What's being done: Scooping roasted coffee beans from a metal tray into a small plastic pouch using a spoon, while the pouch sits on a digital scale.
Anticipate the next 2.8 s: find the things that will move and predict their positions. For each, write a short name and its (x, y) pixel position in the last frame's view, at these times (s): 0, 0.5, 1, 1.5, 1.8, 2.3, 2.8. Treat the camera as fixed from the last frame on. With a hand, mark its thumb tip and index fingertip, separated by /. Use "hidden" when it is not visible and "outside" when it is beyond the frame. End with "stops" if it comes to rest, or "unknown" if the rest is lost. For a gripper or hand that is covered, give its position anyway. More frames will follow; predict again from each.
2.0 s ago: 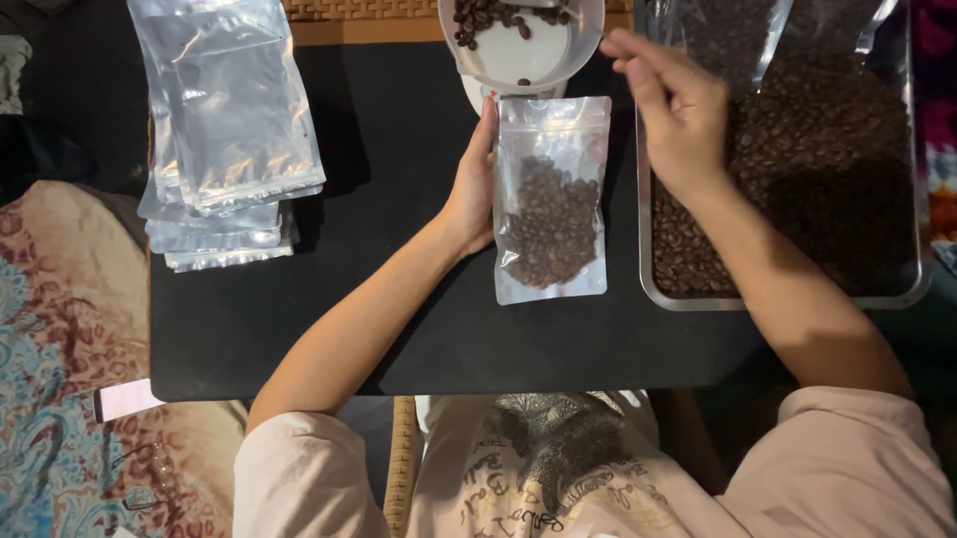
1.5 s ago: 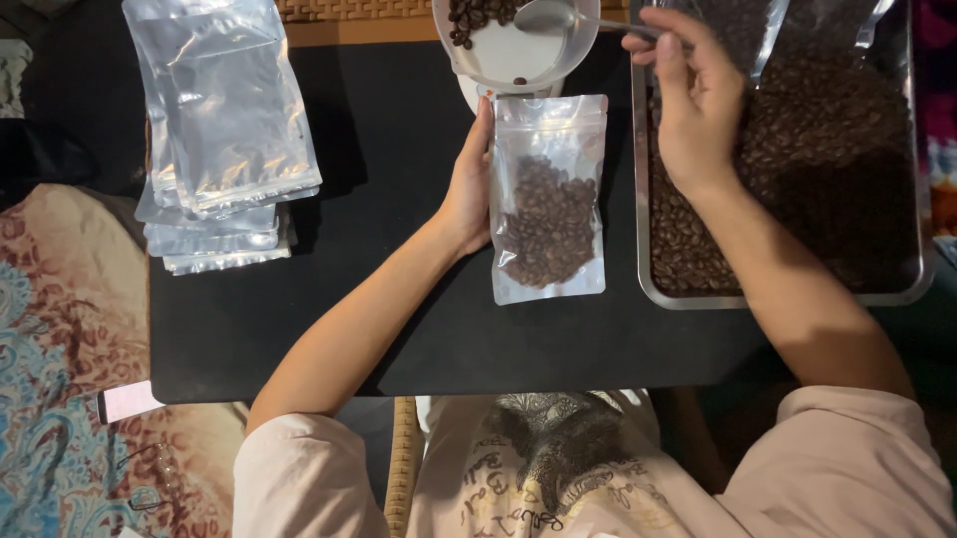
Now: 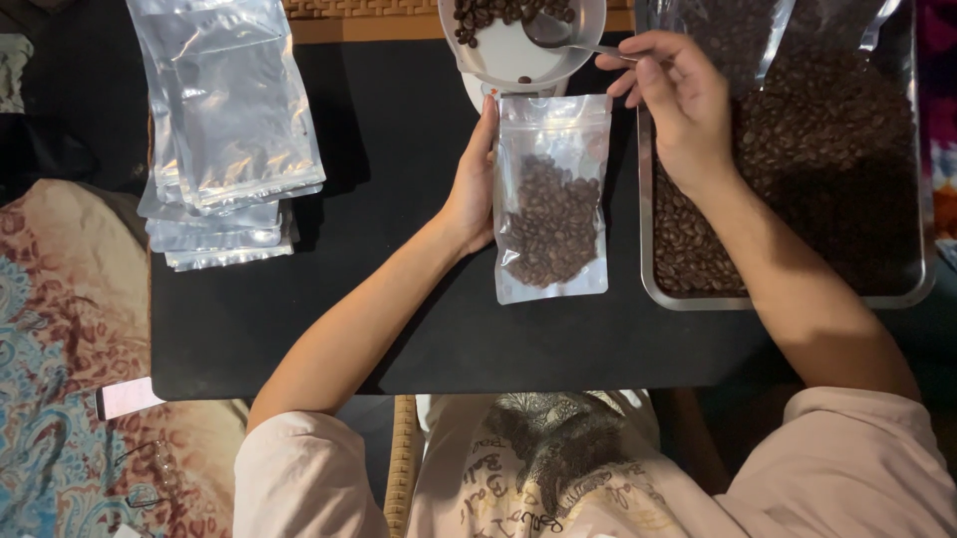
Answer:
metal spoon: (586, 46) (615, 20) (618, 32) (575, 53) (585, 46) (593, 43) (638, 37)
right hand: (641, 63)/(625, 50) (696, 33)/(674, 14) (710, 28)/(689, 19) (636, 60)/(620, 51) (631, 61)/(623, 48) (643, 55)/(638, 42) (735, 24)/(719, 16)

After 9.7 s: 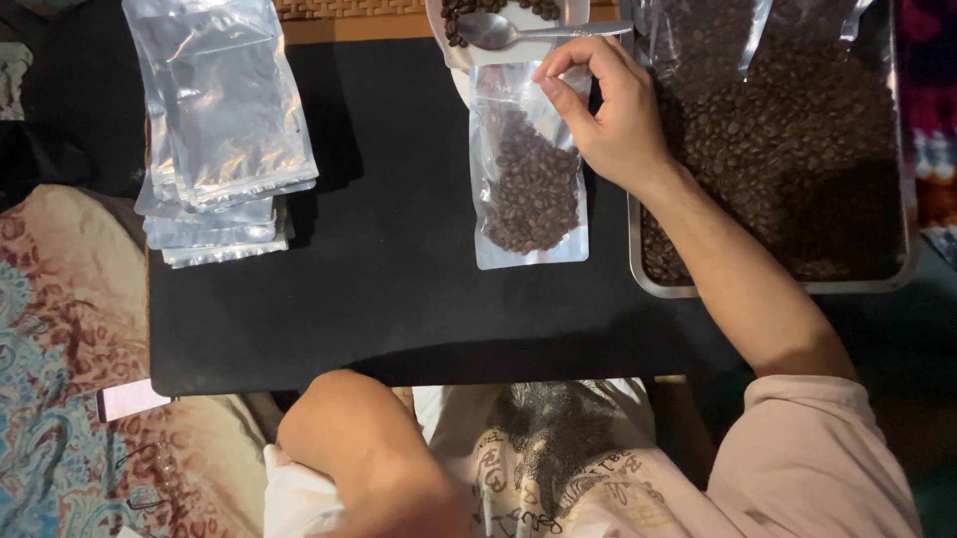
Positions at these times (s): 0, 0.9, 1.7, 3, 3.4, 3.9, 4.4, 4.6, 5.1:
metal spoon: (538, 31) (539, 30) (553, 45) (602, 12) (588, 27) (545, 41) (547, 41) (549, 39) (572, 24)
clear pouch with coffee beans: (528, 167) (544, 181) (548, 188) (526, 173) stops
left hand: (112, 416)/(320, 390) (477, 119)/(549, 143) (476, 107)/(564, 143) (450, 101)/(536, 116) stops
right hand: (547, 77)/(552, 80) (609, 28)/(585, 6) (597, 37)/(600, 26) outside outside (609, 31)/(589, 32) (597, 42)/(581, 36) (606, 36)/(586, 31) (653, 7)/(627, 11)

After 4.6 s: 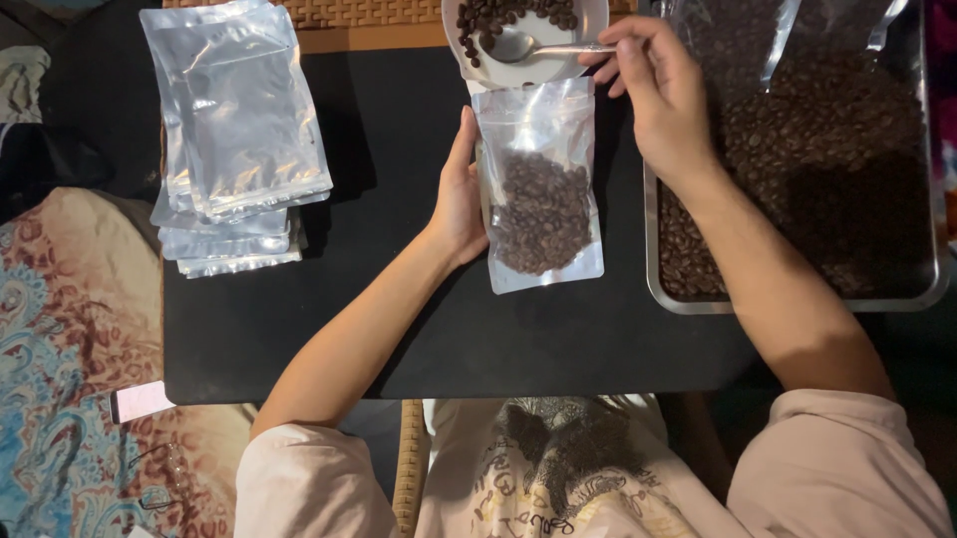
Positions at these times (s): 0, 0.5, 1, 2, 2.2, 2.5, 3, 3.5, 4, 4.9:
metal spoon: (565, 49) (589, 35) (597, 33) (554, 62) (551, 61) (561, 48) (585, 36) (577, 56) (559, 51) (549, 57)
right hand: (623, 47)/(603, 42) (673, 18)/(646, 21) (684, 13)/(654, 20) (637, 36)/(616, 40) (622, 40)/(600, 51) (635, 35)/(612, 42) (670, 17)/(641, 22) (660, 21)/(633, 33) (622, 45)/(602, 40) (604, 59)/(588, 46)

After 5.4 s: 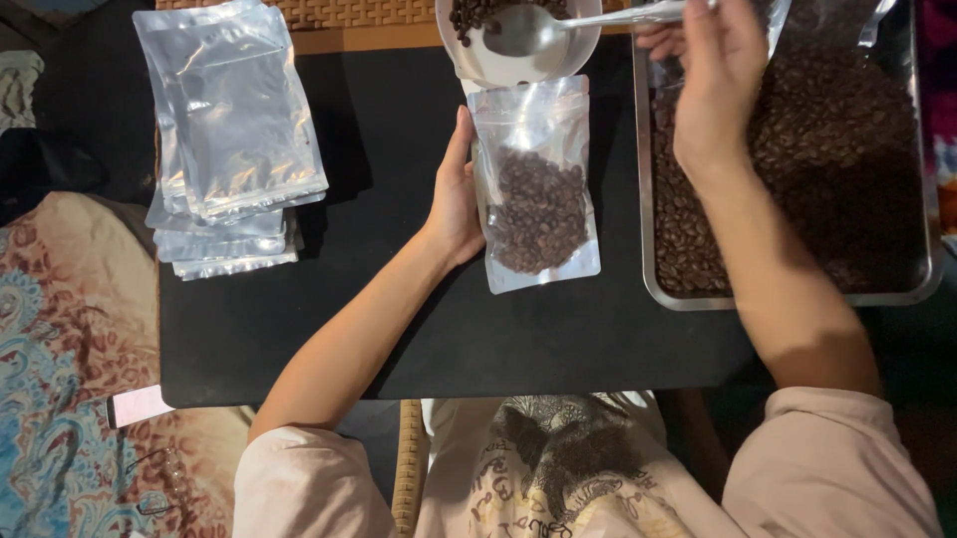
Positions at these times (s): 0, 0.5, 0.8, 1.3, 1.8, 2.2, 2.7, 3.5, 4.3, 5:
metal spoon: (595, 19) (594, 35) (586, 39) (584, 41) (616, 19) (621, 21) (581, 38) (623, 23) (590, 34) (616, 26)
right hand: outside outside/(667, 4) (660, 9)/(644, 16) (627, 30)/(635, 30) (689, 2)/outside outside (640, 22)/(632, 24) outside (647, 22)/(639, 23) outside

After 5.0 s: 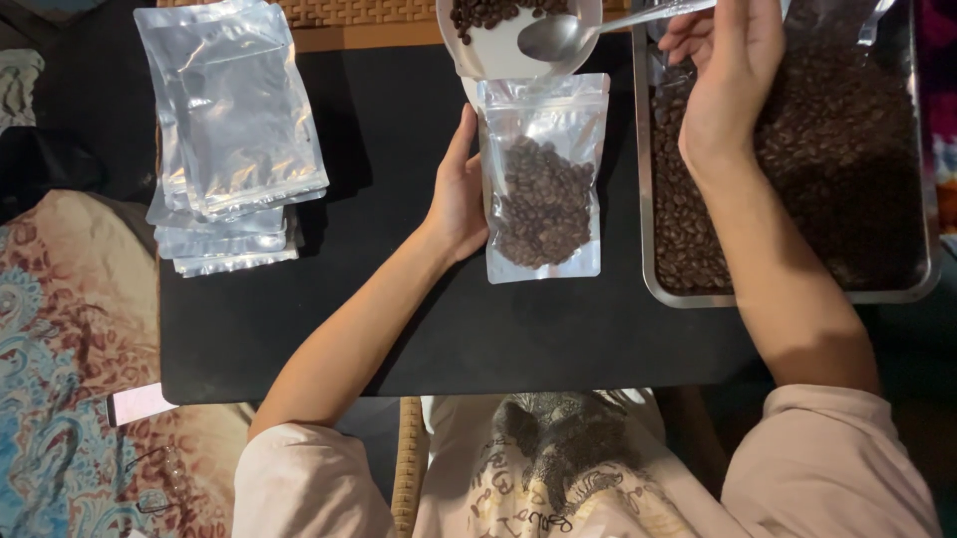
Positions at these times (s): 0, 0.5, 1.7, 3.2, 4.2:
metal spoon: (616, 24) (579, 33) (598, 26) (583, 29) (609, 34)
right hand: outside (632, 29)/(624, 30) (697, 1)/outside (641, 22)/(635, 12) (676, 3)/outside

